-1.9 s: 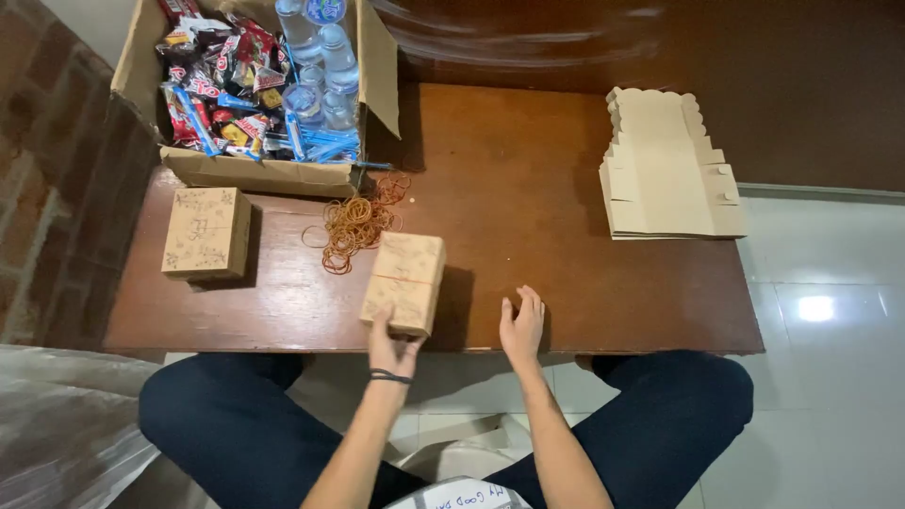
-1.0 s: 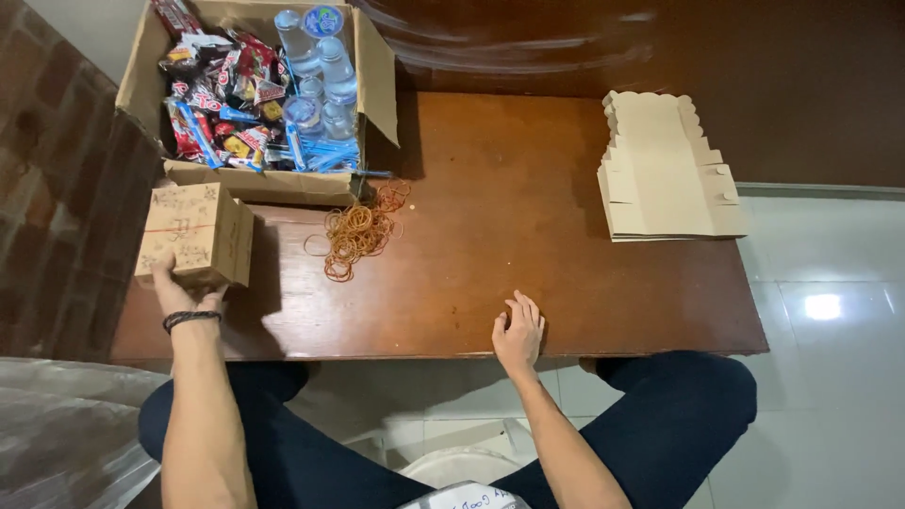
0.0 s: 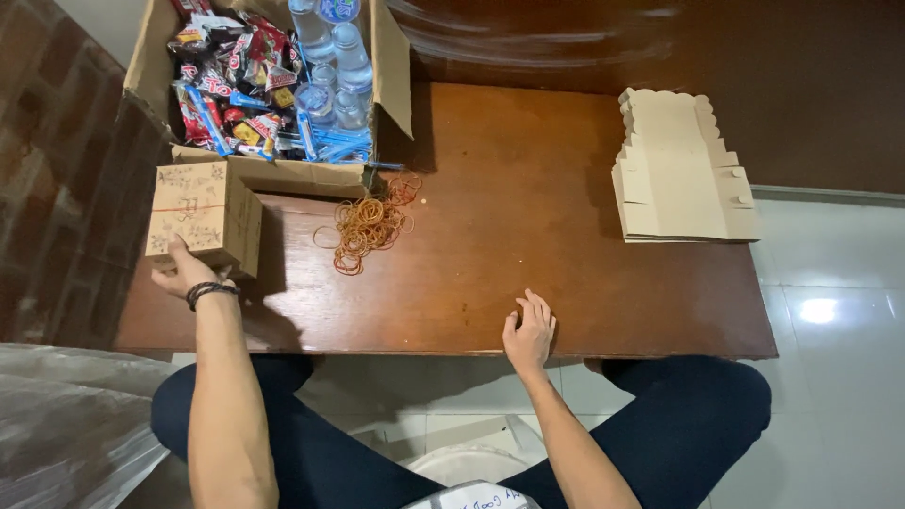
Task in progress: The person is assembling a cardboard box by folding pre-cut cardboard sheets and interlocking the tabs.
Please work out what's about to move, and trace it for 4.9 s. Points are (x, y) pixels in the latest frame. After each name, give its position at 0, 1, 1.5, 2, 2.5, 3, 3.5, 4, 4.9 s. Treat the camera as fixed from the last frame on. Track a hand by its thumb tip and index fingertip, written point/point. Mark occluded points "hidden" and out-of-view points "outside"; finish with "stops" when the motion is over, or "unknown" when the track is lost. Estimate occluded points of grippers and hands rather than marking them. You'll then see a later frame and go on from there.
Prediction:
printed cardboard box with red rubber band: (194, 212) (194, 217) (196, 215) (196, 211) (182, 200) (174, 195) stops
printed cardboard box: (245, 243) (245, 243) (245, 243) (246, 231) (233, 216) (230, 215) (223, 229) stops
left hand: (171, 240)/(167, 260) (169, 244)/(151, 266) (181, 239)/(213, 265) (167, 227)/(189, 243) (170, 232)/(180, 227) (162, 228)/(178, 236) (279, 251)/(249, 236) (413, 306)/(400, 282) (414, 304)/(402, 281)
right hand: (514, 313)/(515, 301) (516, 313)/(517, 302) (517, 312)/(515, 302) (517, 312)/(517, 302) (517, 311)/(518, 299) (517, 311)/(518, 300) (521, 313)/(521, 302) (608, 249)/(612, 239) (626, 228)/(654, 229)

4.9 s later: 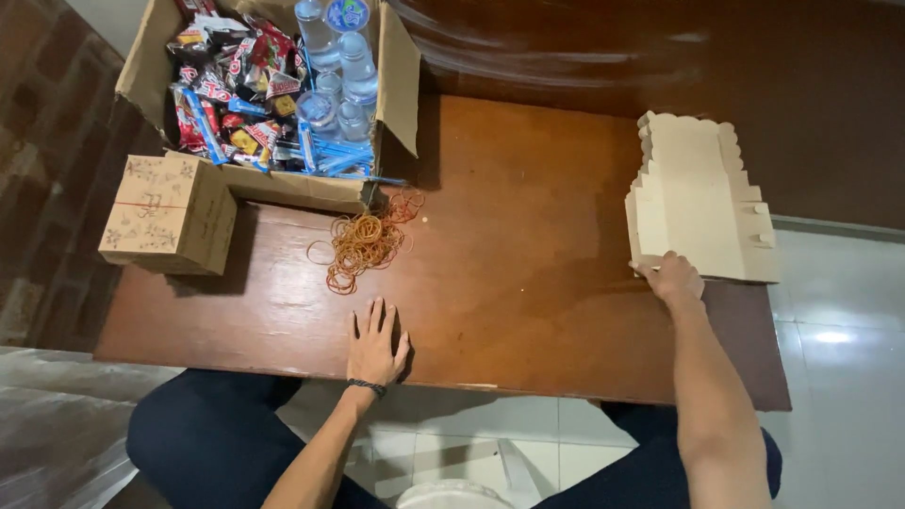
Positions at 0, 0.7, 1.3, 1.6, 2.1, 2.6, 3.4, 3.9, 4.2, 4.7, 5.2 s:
pre-cut cardboard sheet with two holes: (697, 199) (698, 194) (698, 189) (714, 151) (699, 181) (699, 195) stops
right hand: (634, 265)/(665, 267) (671, 256)/(676, 265) (717, 234)/(721, 246) (787, 213)/(765, 210) (731, 228)/(734, 227) (696, 263)/(698, 265) (701, 253)/(706, 273) (708, 239)/(710, 254) (679, 245)/(693, 270) (698, 237)/(709, 261) (642, 253)/(666, 241)

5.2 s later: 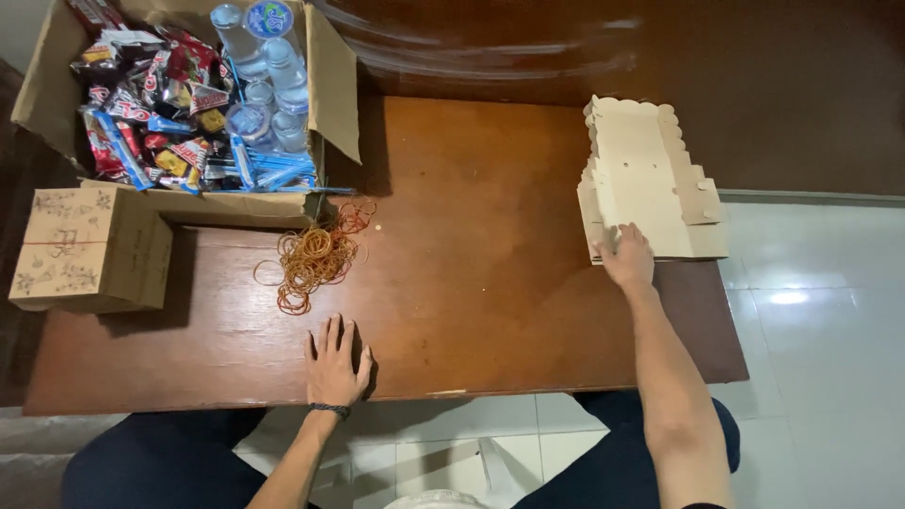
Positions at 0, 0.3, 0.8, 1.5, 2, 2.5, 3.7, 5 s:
pre-cut cardboard sheet with two holes: (645, 175) (645, 175) (644, 172) (628, 192) (579, 246) (545, 267) (506, 306) (541, 308)
pre-cut scalloped cardboard sheet: hidden hidden hidden (684, 211) (664, 229) (652, 230) (623, 232) (654, 237)
left hand: (366, 348)/(352, 323) (366, 348)/(352, 323) (365, 348)/(352, 324) (390, 342)/(379, 315) (518, 262)/(525, 267) (467, 287)/(457, 286) (440, 310)/(454, 293) (472, 348)/(495, 344)
right hand: (599, 241)/(621, 226) (625, 245)/(632, 237) (661, 211)/(661, 219) (623, 232)/(620, 245) (531, 294)/(530, 294) (655, 283)/(698, 305) (650, 313)/(643, 324) (590, 202)/(582, 196)

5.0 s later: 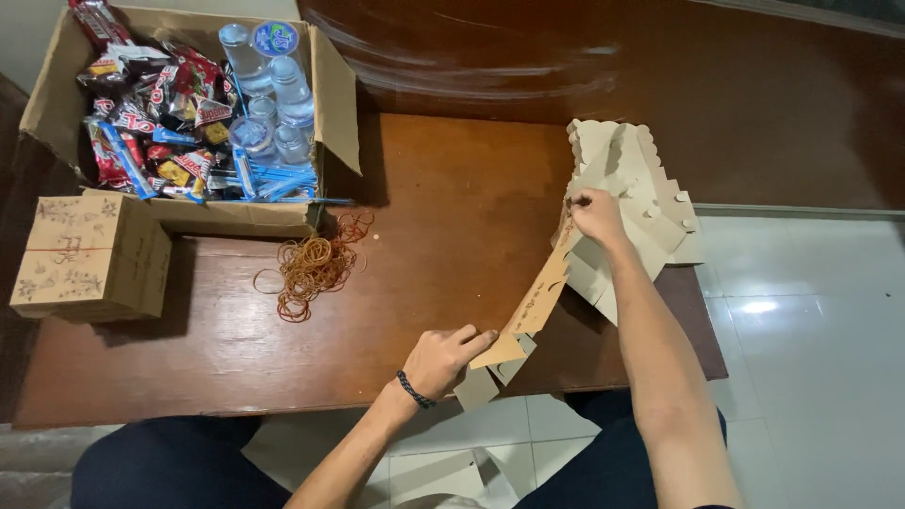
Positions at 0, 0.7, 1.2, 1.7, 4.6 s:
pre-cut cardboard sheet with two holes: (530, 308) (496, 322) (405, 282) (408, 284) (414, 276)
pre-cut scalloped cardboard sheet: (633, 233) (591, 220) (589, 218) (640, 224) (628, 191)
left hand: (466, 345)/(489, 341) (417, 342)/(433, 315) (340, 342)/(340, 354) (345, 346)/(344, 358) (351, 337)/(350, 347)
right hand: (573, 209)/(565, 204) (620, 206)/(629, 202) (632, 278)/(640, 287) (626, 313)/(633, 304) (615, 286)/(617, 288)

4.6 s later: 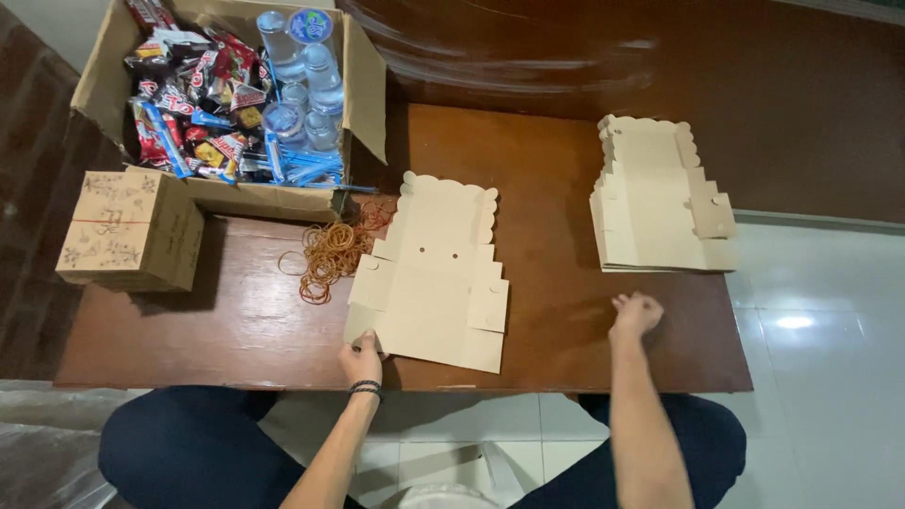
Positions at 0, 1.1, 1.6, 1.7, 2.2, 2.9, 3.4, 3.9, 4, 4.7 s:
left hand: (371, 328)/(369, 338) (384, 335)/(385, 326) (398, 344)/(386, 323) (402, 345)/(390, 321) (412, 354)/(403, 315) (411, 360)/(408, 313) (412, 362)/(406, 317) (417, 361)/(405, 322) (416, 364)/(404, 323) (411, 320)/(409, 319)
right hand: (640, 296)/(642, 298) (495, 366)/(501, 377) (493, 348)/(501, 337) (489, 344)/(499, 331) (462, 349)/(484, 322) (464, 359)/(481, 318) (466, 366)/(480, 326) (456, 369)/(479, 336) (463, 355)/(479, 335) (475, 336)/(478, 325)

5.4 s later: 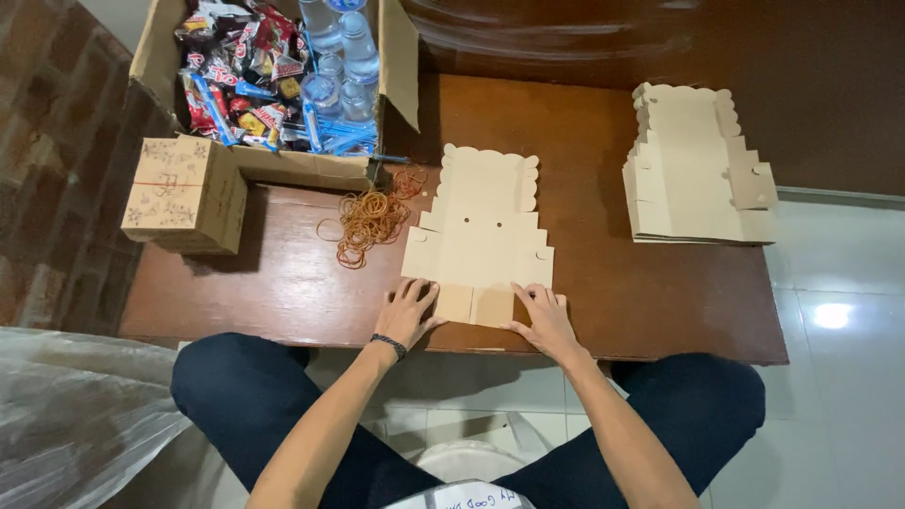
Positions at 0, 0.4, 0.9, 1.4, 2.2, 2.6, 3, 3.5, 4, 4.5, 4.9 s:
left hand: (443, 319)/(438, 290) (440, 312)/(435, 298) (439, 311)/(403, 280) (440, 311)/(387, 264) (445, 310)/(428, 271) (437, 310)/(440, 257) (433, 303)/(443, 245) (434, 306)/(445, 258) (437, 311)/(448, 255) (438, 311)/(444, 255) (436, 308)/(442, 275)
right hand: (504, 323)/(510, 286) (501, 323)/(502, 315) (501, 318)/(538, 295) (502, 319)/(545, 286) (498, 317)/(510, 282) (494, 316)/(508, 263) (490, 317)/(504, 253) (492, 316)/(507, 254) (492, 317)/(510, 254) (490, 316)/(504, 268) (495, 317)/(501, 290)

